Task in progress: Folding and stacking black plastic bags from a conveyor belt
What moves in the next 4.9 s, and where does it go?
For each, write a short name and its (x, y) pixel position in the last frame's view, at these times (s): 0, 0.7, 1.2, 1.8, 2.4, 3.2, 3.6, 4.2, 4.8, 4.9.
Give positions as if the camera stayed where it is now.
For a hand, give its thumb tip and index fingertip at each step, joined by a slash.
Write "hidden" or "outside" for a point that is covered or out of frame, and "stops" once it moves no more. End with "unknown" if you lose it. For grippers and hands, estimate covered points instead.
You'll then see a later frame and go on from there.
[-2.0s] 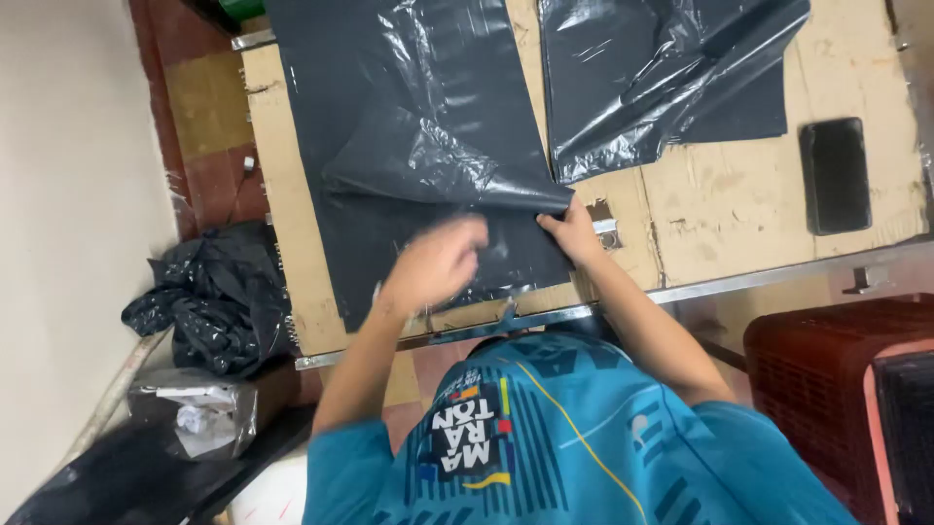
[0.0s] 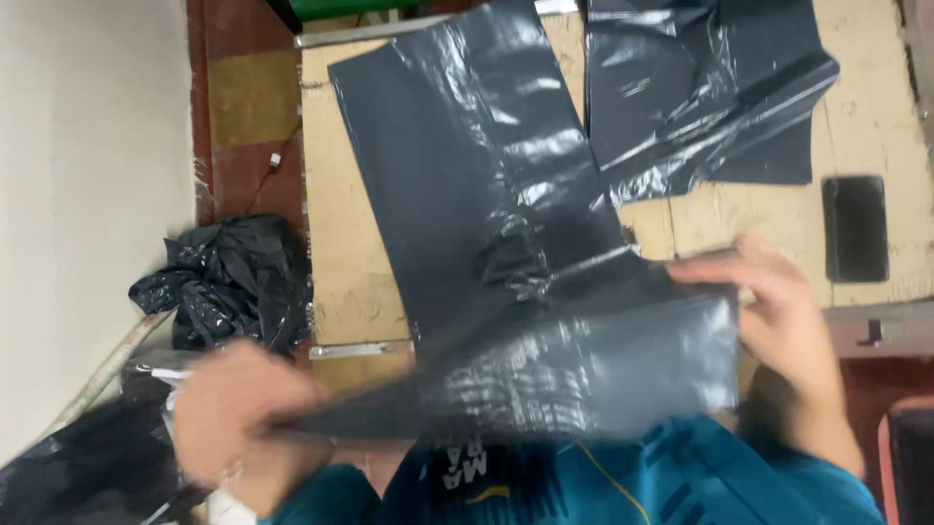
black plastic bag bundle: (518, 241) (469, 157) (458, 140) (483, 205) (496, 212) (502, 260) (492, 229) (436, 220) stops
black plastic bag bundle: (700, 80) (700, 80) (700, 80) (700, 80) (700, 80) (700, 80) (700, 80) (684, 29) (698, 213) (720, 248)
left hand: (314, 401)/(312, 394) (360, 140)/(351, 149) (486, 154)/(480, 138) (368, 166)/(409, 168) (476, 198)/(453, 162) (474, 258)/(476, 267) (427, 214)/(414, 208) (647, 185)/(651, 144) (672, 371)/(682, 364) (669, 384)/(694, 390)
right hand: (696, 291)/(674, 274) (509, 58)/(539, 36) (487, 31)/(512, 40) (572, 167)/(582, 149) (484, 176)/(487, 146) (496, 329)/(495, 316) (587, 250)/(575, 255) (808, 75)/(855, 57) (906, 314)/(908, 290) outside/(931, 326)

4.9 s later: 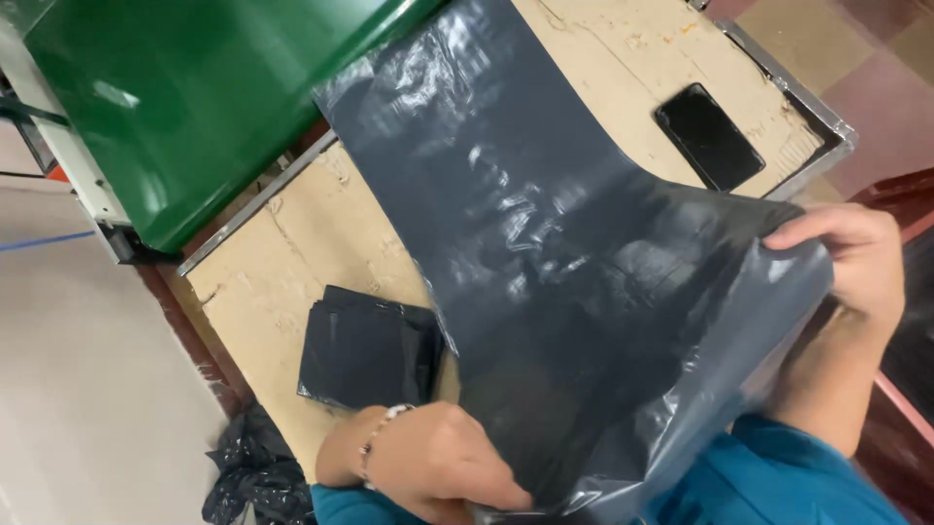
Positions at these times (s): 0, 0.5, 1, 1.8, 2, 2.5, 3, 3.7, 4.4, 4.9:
black plastic bag bundle: (562, 270) (472, 172) (460, 143) (495, 192) (516, 203) (527, 196) (525, 187) (593, 183) (589, 190) (599, 222)
left hand: (484, 518)/(525, 493) (325, 181)/(354, 168) (386, 181)/(369, 175) (387, 209)/(418, 198) (393, 219)/(401, 224) (470, 218)/(444, 190) (509, 319)/(486, 291) (500, 180)/(524, 205) (522, 202)/(500, 205) (546, 247)/(537, 240)
right hand: (782, 252)/(776, 238) (536, 62)/(536, 51) (504, 63)/(539, 30) (583, 152)/(583, 142) (608, 174)/(605, 170) (533, 158)/(524, 147) (539, 222)/(530, 171) (641, 251)/(635, 270) (649, 227)/(645, 237) (649, 190)/(639, 176)

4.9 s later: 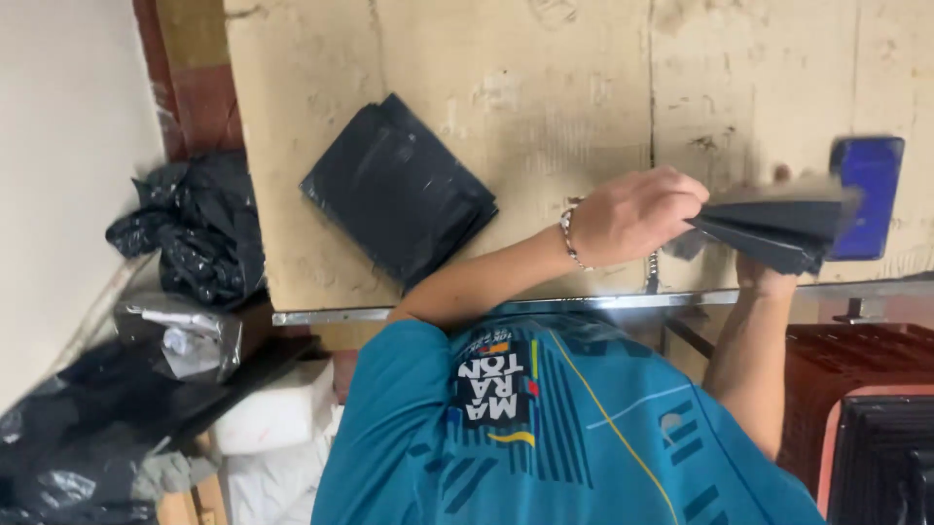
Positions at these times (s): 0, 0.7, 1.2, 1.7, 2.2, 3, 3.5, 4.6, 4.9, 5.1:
black plastic bag bundle: (398, 190) (423, 182) (406, 272) hidden hidden (866, 503) hidden hidden hidden hidden
black plastic bag bundle: (766, 226) (666, 259) (399, 171) (405, 188) (420, 170) outside hidden hidden hidden hidden
black plastic bag bundle: hidden hidden hidden hidden hidden hidden hidden outside (371, 128) (360, 197)
left hand: (689, 214)/(690, 203) (361, 138)/(355, 134) (306, 165)/(307, 150) (357, 157)/(328, 127) (390, 140)/(359, 106) (522, 168)/(527, 137) (429, 27)/(424, 22) (325, 77)/(349, 83) (337, 302)/(327, 268) (327, 345)/(306, 324)
right hand: (766, 214)/(767, 195) (728, 252)/(737, 231) (466, 200)/(478, 182) (449, 235)/(460, 198) (398, 308)/(380, 255) outside unknown

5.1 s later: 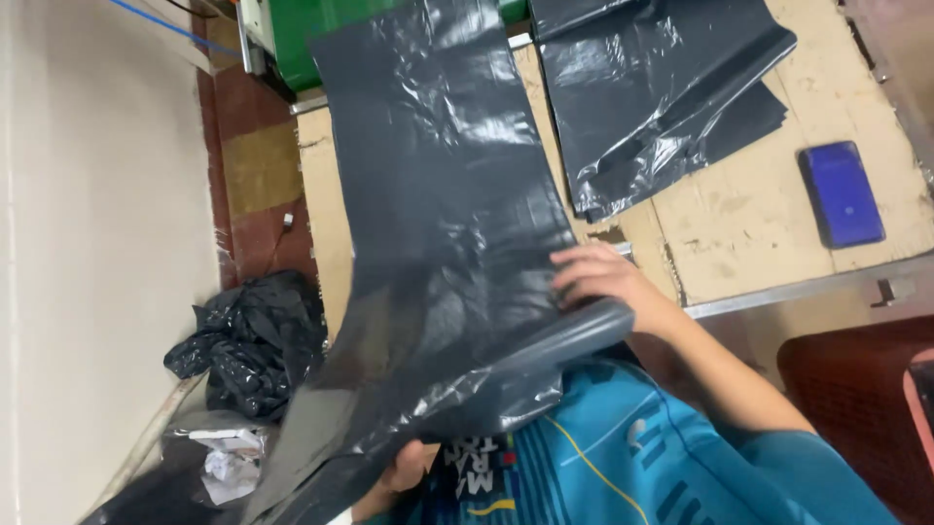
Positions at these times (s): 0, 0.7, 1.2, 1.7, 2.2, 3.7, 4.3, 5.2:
black plastic bag bundle: (445, 248) (457, 168) (449, 163) (449, 161) (455, 186) (477, 253) (480, 277) (444, 258)
left hand: (412, 404)/(392, 384) (382, 271)/(363, 288) (379, 283)/(382, 295) (380, 272)/(381, 286) (415, 284)/(377, 278) (394, 277)/(368, 262) (484, 363)/(471, 366) (415, 239)/(396, 228)
right hand: (565, 315)/(565, 308) (531, 135)/(536, 160) (531, 205)/(545, 201) (550, 211)/(562, 216) (578, 214)/(589, 197) (588, 272)/(574, 254) (477, 369)/(472, 352) (736, 131)/(745, 123)

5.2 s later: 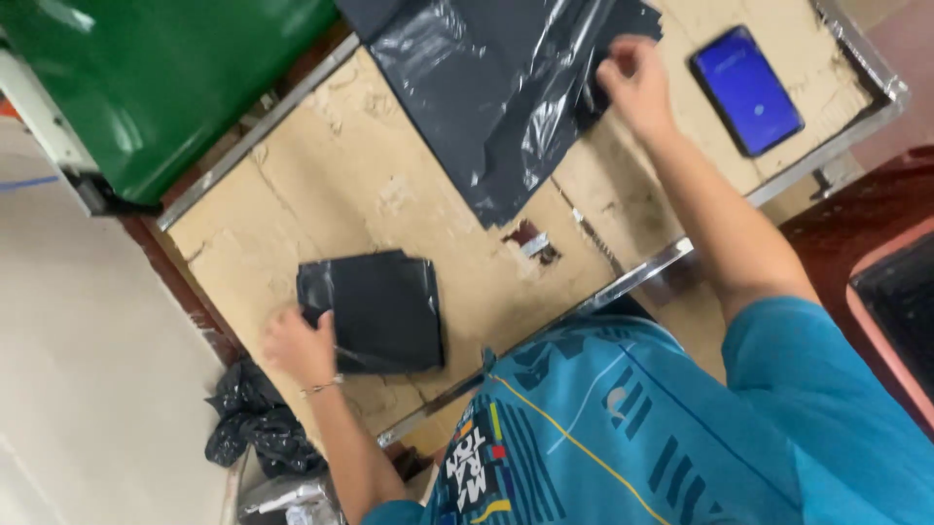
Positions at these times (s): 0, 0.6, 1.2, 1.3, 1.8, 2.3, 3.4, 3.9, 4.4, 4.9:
black plastic bag bundle: (504, 80) (494, 21) (547, 184) (572, 245) (502, 131) (468, 100) (503, 114) (494, 101) (508, 132) (528, 177)
left hand: (333, 312)/(309, 311) (526, 187)/(490, 168) (526, 392)/(524, 401) (554, 471)/(542, 465) (312, 136)/(347, 114) (344, 98)/(340, 104) (461, 260)/(443, 254) (549, 180)/(520, 143) (414, 153)/(457, 136) (410, 194)/(399, 190)
right hand: (602, 69)/(609, 55) outside (735, 145)/(737, 131) (780, 218)/(773, 186) (653, 8)/(654, 6) outside (671, 137)/(682, 106) outside (539, 8)/outside (652, 166)/(633, 163)

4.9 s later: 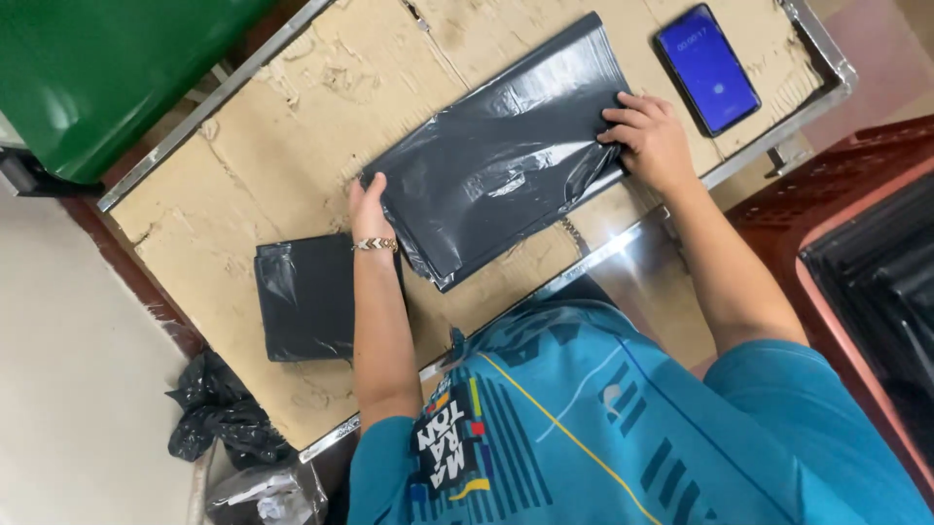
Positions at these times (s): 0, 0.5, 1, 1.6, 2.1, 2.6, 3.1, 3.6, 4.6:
black plastic bag bundle: (499, 153) (520, 144) (586, 137) (609, 132) (384, 251) (333, 284) (326, 291) (380, 318) hidden
left hand: (379, 172)/(367, 168) (497, 258)/(490, 257) (499, 96)/(514, 144) (548, 122)/(531, 106) (314, 309)/(294, 314) (275, 296)/(259, 300) (305, 289)/(257, 287) (331, 316)/(317, 294) (380, 235)/(380, 227)
right hand: (622, 142)/(604, 139) (526, 260)/(499, 205) (605, 205)/(596, 217) (632, 171)/(623, 178) (454, 256)/(452, 246) (384, 291)/(388, 263) (388, 374)/(346, 353) (395, 292)/(374, 244) outside

